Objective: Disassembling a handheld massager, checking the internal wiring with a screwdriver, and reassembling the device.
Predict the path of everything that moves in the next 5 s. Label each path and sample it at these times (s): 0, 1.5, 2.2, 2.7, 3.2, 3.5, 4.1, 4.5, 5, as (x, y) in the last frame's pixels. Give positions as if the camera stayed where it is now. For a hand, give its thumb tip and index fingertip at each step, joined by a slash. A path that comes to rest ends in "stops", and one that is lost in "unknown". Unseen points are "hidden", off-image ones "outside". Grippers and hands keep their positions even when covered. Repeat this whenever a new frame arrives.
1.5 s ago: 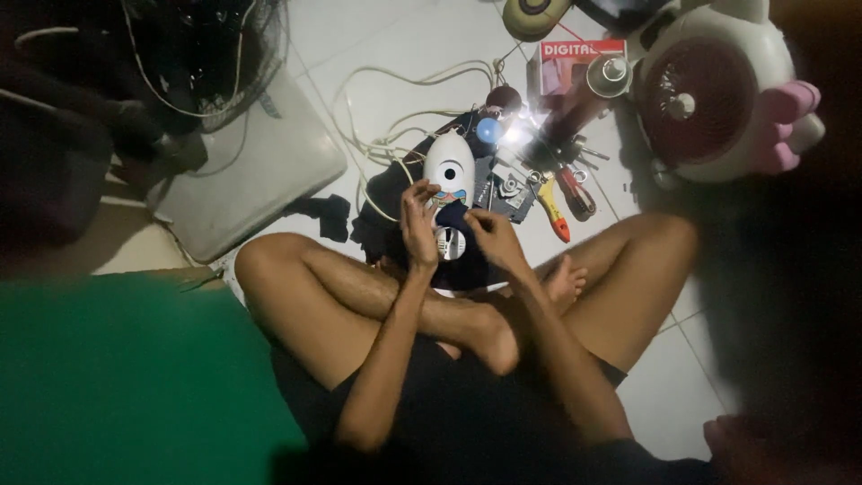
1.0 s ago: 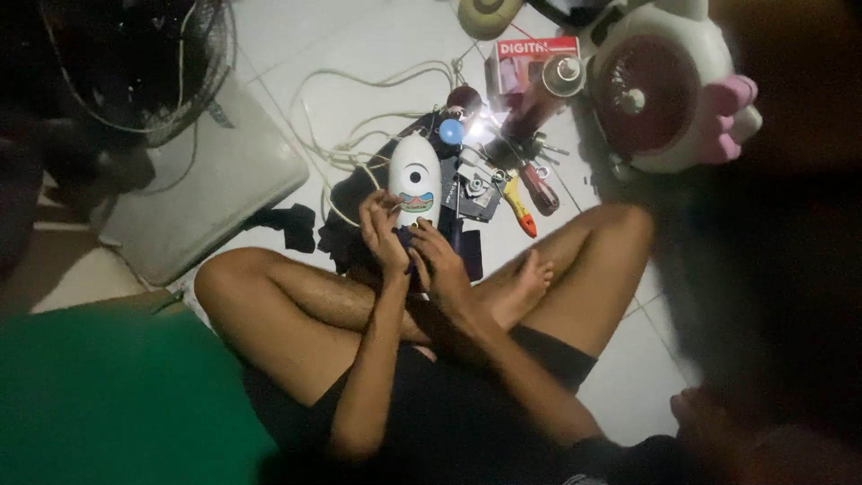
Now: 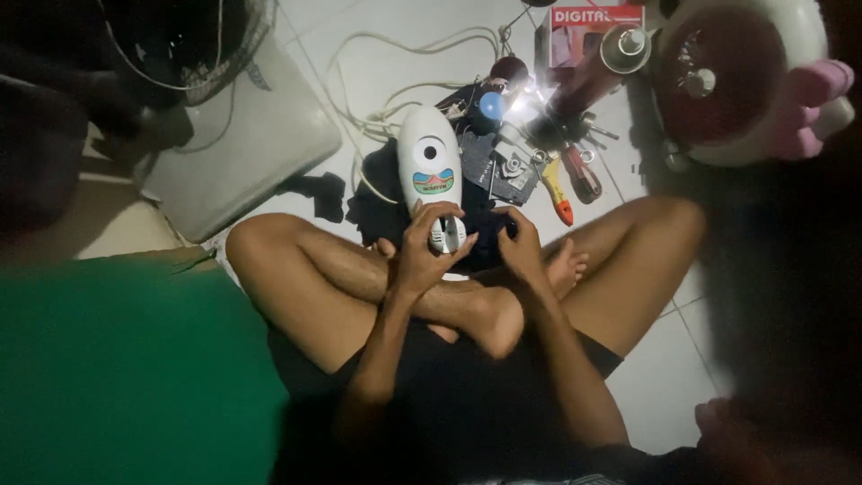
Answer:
white oval appliance housing with sticker: (431, 175) (434, 173) (440, 192) (442, 193) (445, 195) (448, 200) (434, 185) (440, 180) (427, 158)
left hand: (479, 237)/(462, 216) (507, 238)/(466, 248) (504, 237)/(470, 248) (503, 235)/(470, 244) (491, 216)/(449, 215) (491, 218)/(442, 210) (485, 236)/(461, 216) (450, 216)/(455, 188) (501, 175)/(497, 161)
right hand: (503, 232)/(492, 215) (503, 215)/(486, 217) (487, 236)/(480, 225) (479, 239)/(484, 225) (469, 245)/(475, 229) (475, 254)/(480, 229) (526, 169)/(542, 139) (529, 173)/(537, 151) (547, 152)/(555, 147)

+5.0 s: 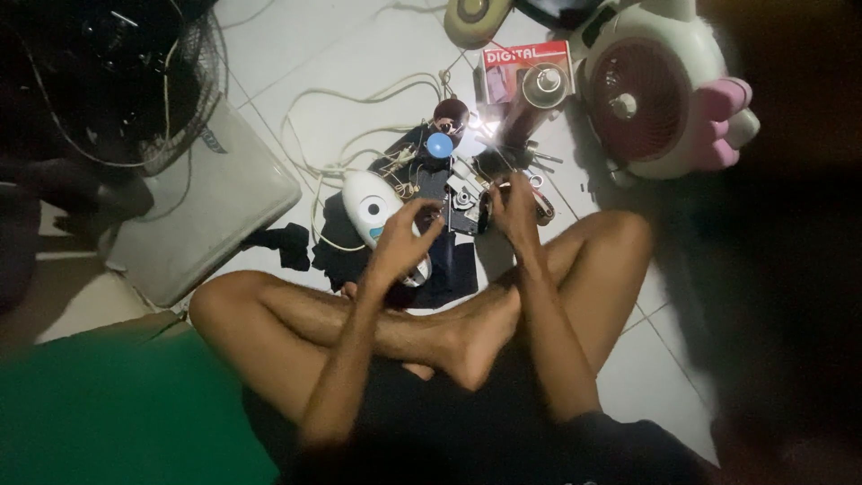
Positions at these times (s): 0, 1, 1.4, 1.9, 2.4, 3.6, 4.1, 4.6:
white plastic gearbox with metal bearing: (463, 189) (467, 164) (434, 207) (437, 237) (405, 231) (408, 200) (415, 129) (432, 129)
left hand: (442, 217)/(439, 204) (471, 167)/(448, 139) (445, 212)/(433, 163) (477, 283)/(445, 200) (463, 267)/(387, 157) (448, 222)/(403, 160) (415, 73)/(428, 86) (427, 66)/(442, 86)
right hand: (489, 189)/(496, 183) (525, 203)/(521, 184) (494, 222)/(478, 216) (513, 236)/(490, 233) (471, 267)/(475, 205) (468, 176)/(439, 157) (495, 62)/(450, 100) (503, 68)/(467, 90)

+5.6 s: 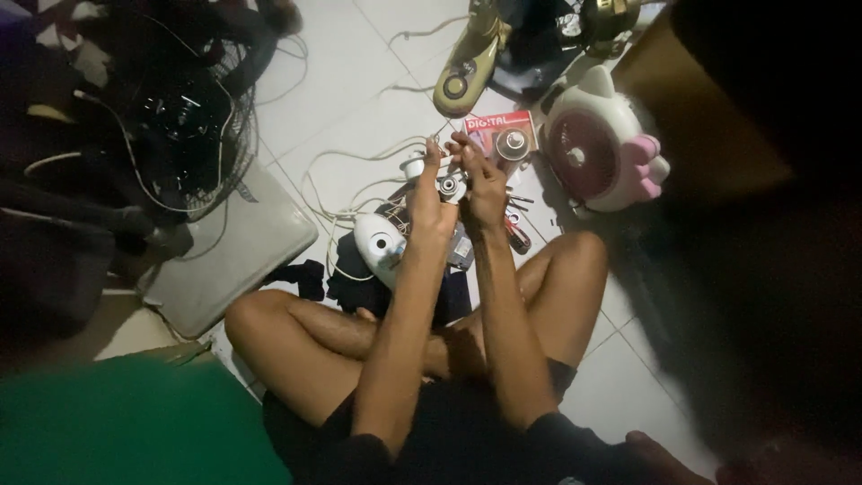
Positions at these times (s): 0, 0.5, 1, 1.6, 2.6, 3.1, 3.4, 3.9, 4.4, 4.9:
white plastic gearbox with metal bearing: (436, 175) (434, 180) (437, 183) (433, 187) (446, 208) (443, 222) (399, 218) (406, 226) (405, 226) (407, 237)
long screwdriver with dark handle: hidden hidden hidden hidden hidden hidden (444, 249) (443, 251) (448, 248) (453, 272)
left hand: (427, 149)/(434, 159) (436, 152)/(435, 156) (436, 149)/(434, 161) (438, 150)/(435, 158) (453, 215)/(444, 179) (455, 224)/(435, 192) (405, 219)/(383, 193) (423, 230)/(393, 203) (433, 239)/(399, 194) (432, 276)/(398, 218)
right hand: (467, 149)/(456, 142) (482, 146)/(471, 159) (465, 146)/(468, 163) (474, 154)/(477, 174) (462, 229)/(470, 220) (457, 238)/(458, 220) (476, 224)/(479, 217) (439, 271)/(451, 262) (463, 254)/(471, 231) (500, 335)/(478, 296)

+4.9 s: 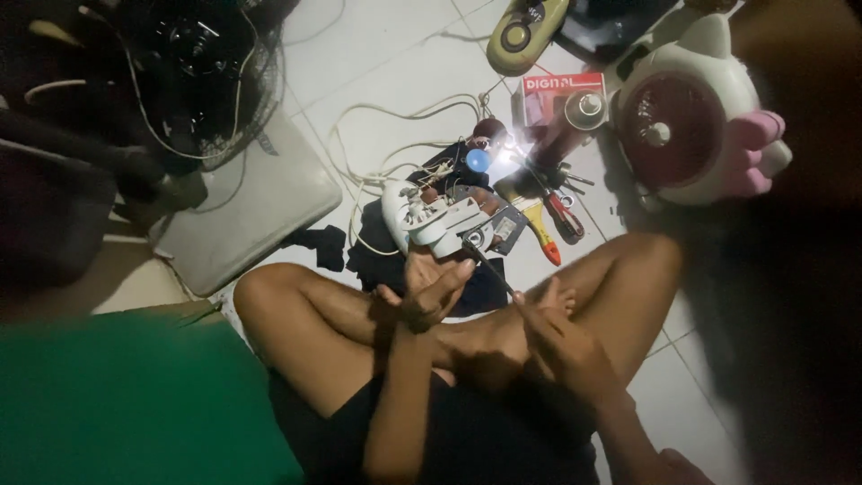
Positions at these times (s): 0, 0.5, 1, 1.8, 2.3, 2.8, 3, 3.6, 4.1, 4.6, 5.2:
white plastic gearbox with metal bearing: (448, 225) (449, 233) (455, 240) (466, 247) (469, 245) (465, 254) (468, 252) (451, 247) (452, 236) (454, 241) (470, 232)
long screwdriver with dark handle: (501, 280) (504, 292) (504, 292) (615, 256) (609, 245) (577, 234) (654, 232) (576, 203) (571, 195) (530, 238) (497, 274)
left hand: (471, 272)/(441, 203) (471, 259)/(438, 208) (473, 250)/(447, 208) (439, 223)/(451, 207) (447, 222)/(460, 215) (433, 222)/(453, 219) (433, 215)/(453, 217) (428, 211)/(444, 216) (426, 203)/(444, 208) (408, 213)/(440, 208) (434, 223)/(456, 193)
right hand: (535, 341)/(518, 298) (527, 341)/(508, 302) (522, 329)/(505, 294) (677, 227)/(641, 253) (577, 232)/(559, 257) (587, 208)/(571, 242) (636, 203)/(616, 244) (560, 185)/(553, 219) (574, 177)/(552, 206) (506, 235)/(508, 231) (521, 225)/(500, 217)

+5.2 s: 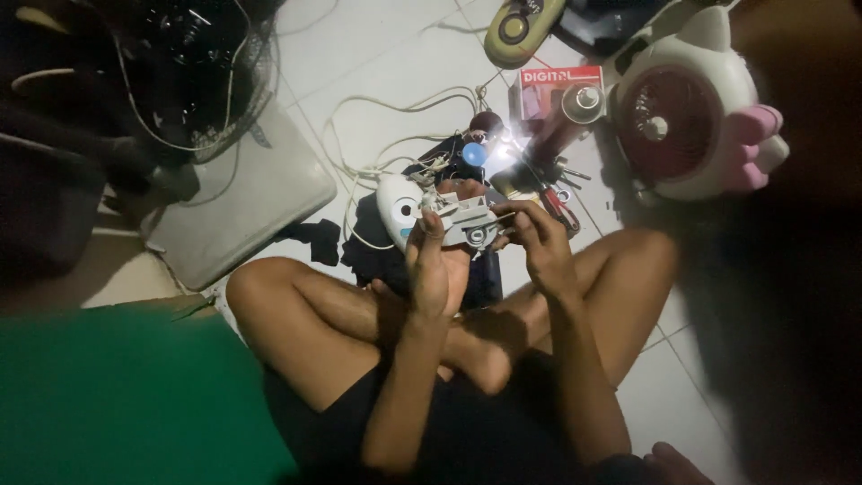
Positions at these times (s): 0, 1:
left hand: (427, 213)/(450, 183) (477, 237)/(440, 191)
right hand: (516, 215)/(495, 208) (497, 222)/(503, 228)

